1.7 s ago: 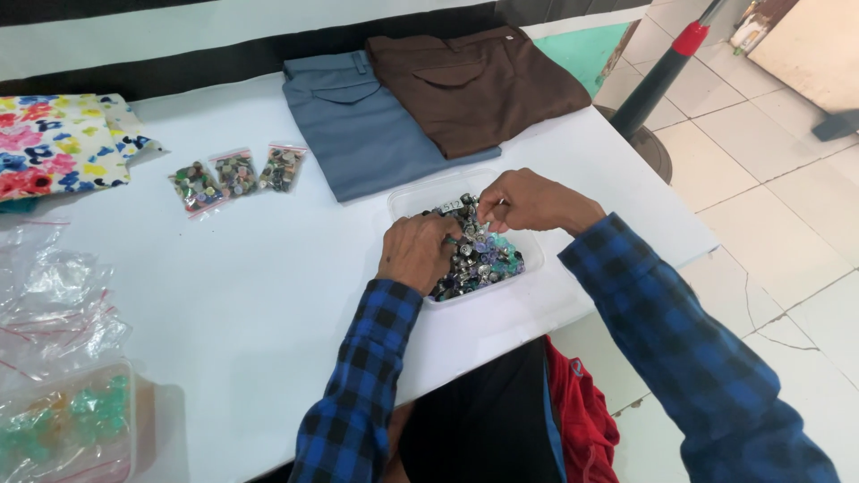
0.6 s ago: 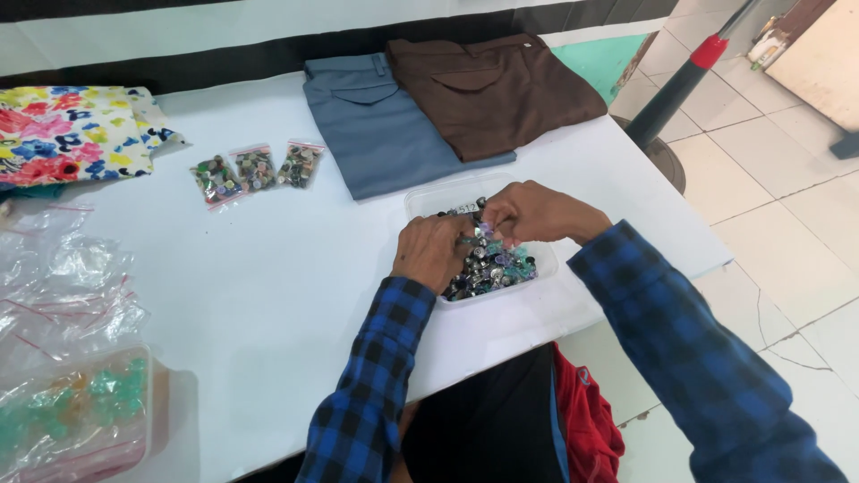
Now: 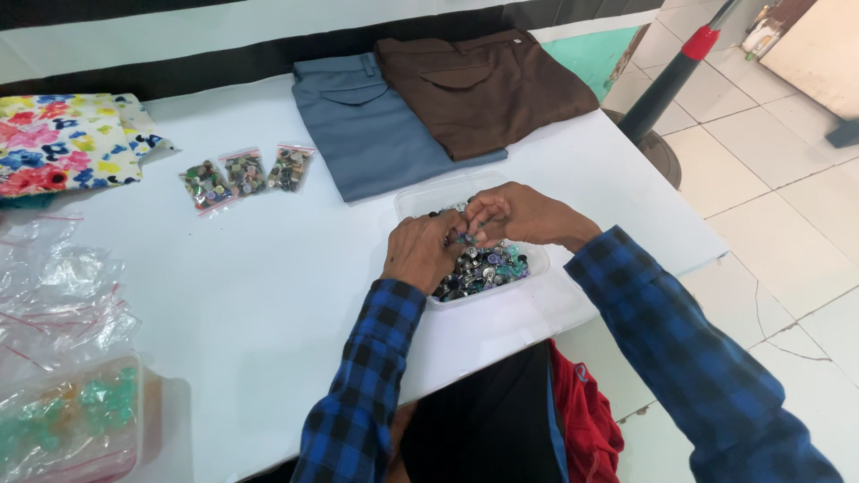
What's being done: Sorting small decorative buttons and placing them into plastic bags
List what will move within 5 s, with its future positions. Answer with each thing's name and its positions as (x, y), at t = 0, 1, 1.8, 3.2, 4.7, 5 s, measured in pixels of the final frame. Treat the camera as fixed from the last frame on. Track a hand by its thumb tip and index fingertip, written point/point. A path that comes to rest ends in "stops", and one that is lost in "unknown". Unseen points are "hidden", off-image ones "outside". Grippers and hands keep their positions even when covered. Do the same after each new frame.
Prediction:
bunch of teal buttons: (464, 237) (293, 315) (309, 319) (317, 320) stops
left hand: (458, 245)/(461, 228) (293, 322)/(291, 311) (298, 329)/(298, 312) (454, 252)/(466, 225) (451, 233)/(457, 219) (454, 232)/(456, 222)
right hand: (475, 239)/(463, 228) (309, 312)/(301, 302) (306, 328)/(292, 307) (482, 233)/(484, 229) (471, 229)/(455, 202) (469, 227)/(457, 199)

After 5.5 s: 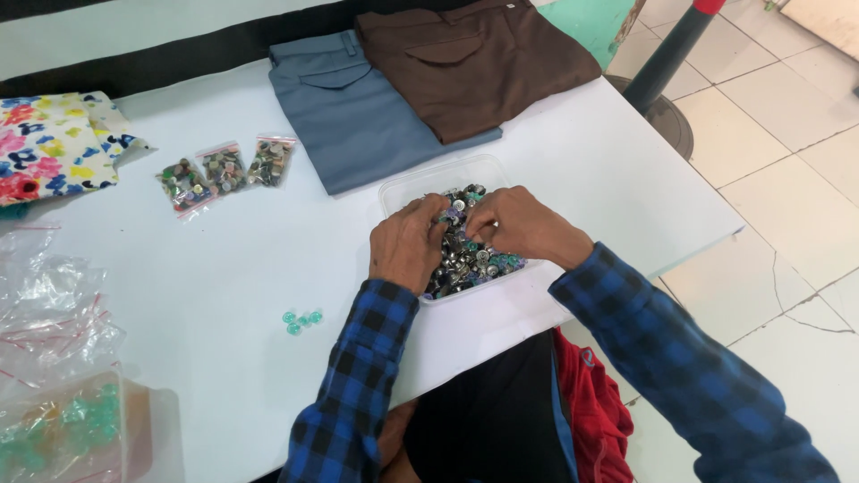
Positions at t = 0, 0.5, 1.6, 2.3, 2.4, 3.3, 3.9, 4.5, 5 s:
left hand: (442, 225)/(444, 209) (436, 223)/(444, 214) (436, 223)/(442, 211) (444, 226)/(448, 211) (448, 230)/(451, 210) (441, 224)/(450, 212) (275, 355)/(269, 353) (288, 352)/(291, 343) (291, 355)/(267, 314)
right hand: (478, 236)/(465, 238) (477, 218)/(470, 217) (494, 212)/(478, 219) (481, 226)/(476, 230) (470, 222)/(461, 227) (455, 218)/(440, 213) (306, 337)/(293, 332) (303, 350)/(283, 349) (309, 353)/(291, 315)

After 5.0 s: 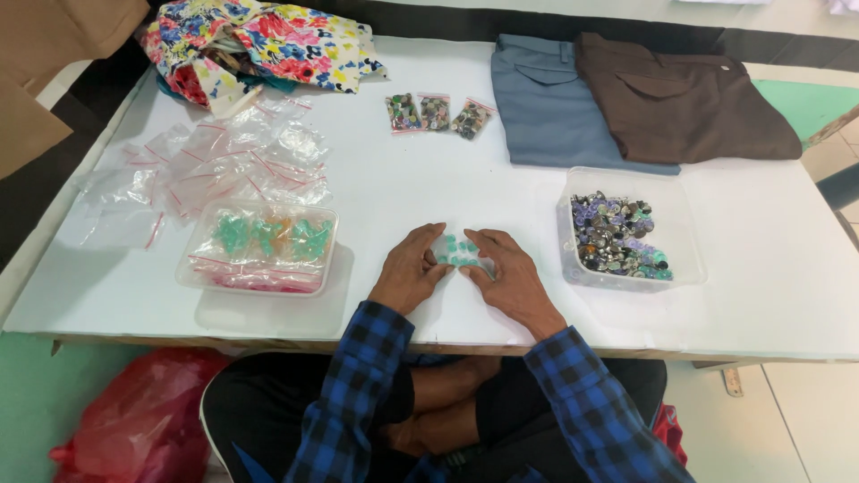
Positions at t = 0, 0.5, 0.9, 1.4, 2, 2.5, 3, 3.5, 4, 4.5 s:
left hand: (447, 267)/(443, 227) (450, 269)/(452, 231) (442, 268)/(451, 234) (445, 266)/(451, 231) (447, 262)/(456, 236) (472, 251)/(468, 223) (604, 238)/(623, 223) (612, 224)/(637, 207) (604, 231)/(626, 212) (608, 229)/(623, 216)
right hand: (466, 269)/(466, 234) (467, 268)/(467, 227) (469, 269)/(469, 229) (467, 269)/(468, 229) (479, 262)/(470, 235) (522, 262)/(521, 235) (649, 220)/(644, 216) (661, 224)/(649, 226) (645, 209)/(634, 211) (642, 230)/(644, 232)

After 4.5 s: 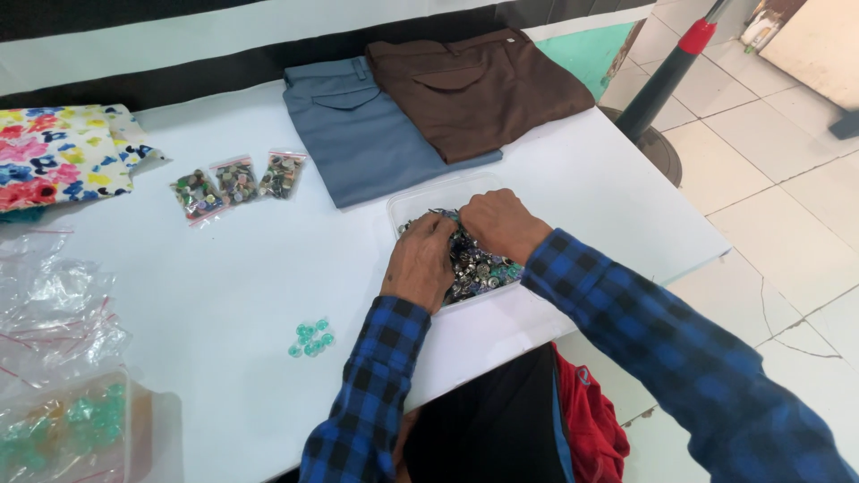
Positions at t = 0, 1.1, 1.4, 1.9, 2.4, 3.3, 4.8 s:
bunch of teal buttons: (313, 338) (313, 338) (307, 340) (308, 341) (306, 342) hidden (269, 369)
left hand: (448, 246)/(456, 229) (269, 362)/(259, 353) (289, 356)/(285, 345) (301, 363)/(283, 330) (300, 363)/(292, 329) (233, 353)/(204, 331) (232, 304)/(223, 290)
right hand: (484, 230)/(485, 231) (323, 330)/(312, 324) (319, 333)/(311, 329) (318, 368)/(306, 317) (309, 364)/(296, 319) (38, 335)/(33, 313) (257, 300)/(256, 273)

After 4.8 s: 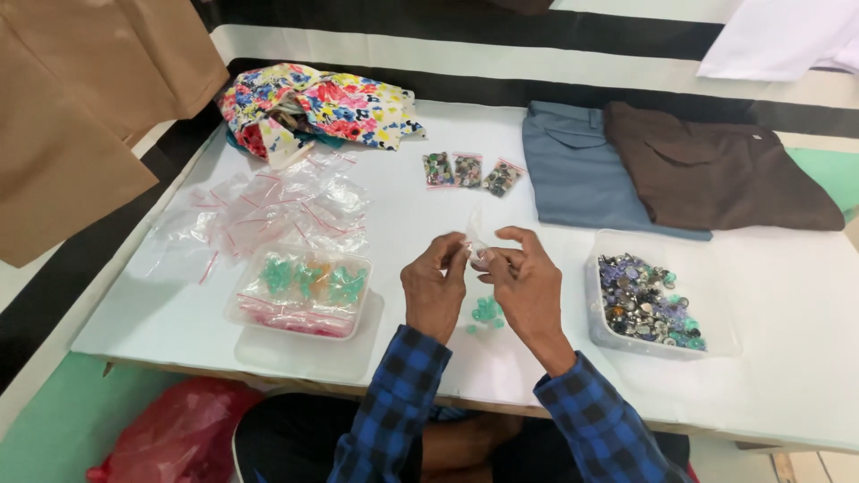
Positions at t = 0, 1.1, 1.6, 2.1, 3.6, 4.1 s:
small clear zip bag: (475, 239) (486, 258) (482, 252) (488, 282) (481, 307) (471, 293)
left hand: (467, 251)/(466, 239) (464, 261)/(474, 241) (463, 255)/(470, 248) (474, 287)/(484, 280) (476, 304)/(474, 303) (464, 291)/(462, 288)
right hand: (492, 255)/(495, 237) (490, 264)/(497, 246) (502, 274)/(483, 269) (508, 285)/(506, 288) (489, 316)/(484, 314) (487, 303)/(477, 299)

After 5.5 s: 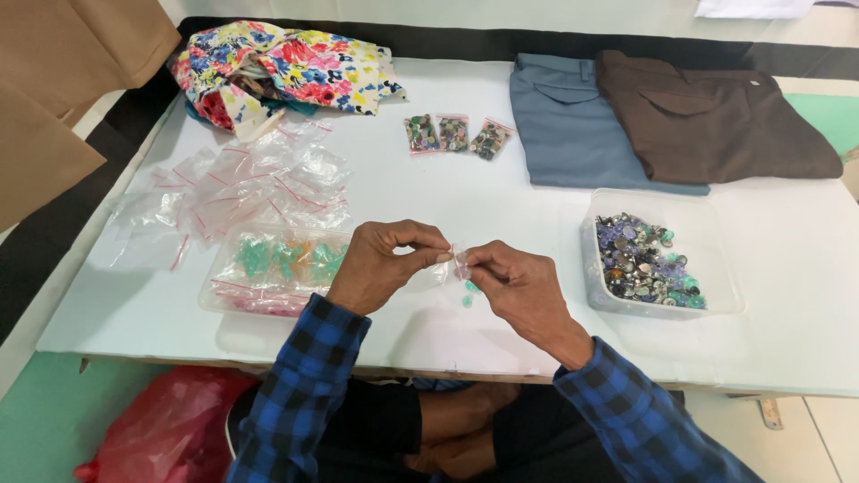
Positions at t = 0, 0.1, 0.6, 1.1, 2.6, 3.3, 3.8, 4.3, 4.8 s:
small clear zip bag: (452, 267) (452, 266) (453, 268) (457, 269) (448, 267) (433, 258) (443, 260) stops
left hand: (448, 257)/(451, 240) (449, 258)/(452, 238) (458, 276)/(456, 243) (455, 273)/(454, 244) (454, 273)/(445, 244) (432, 268)/(420, 243) (441, 268)/(428, 244) (445, 272)/(433, 246) (437, 265)/(425, 240)
right hand: (470, 272)/(464, 267) (471, 271)/(465, 267) (477, 266)/(467, 265) (474, 271)/(466, 265) (483, 247)/(467, 239) (500, 279)/(494, 269) (491, 285)/(483, 277) (453, 245)/(444, 245) (479, 252)/(467, 245)

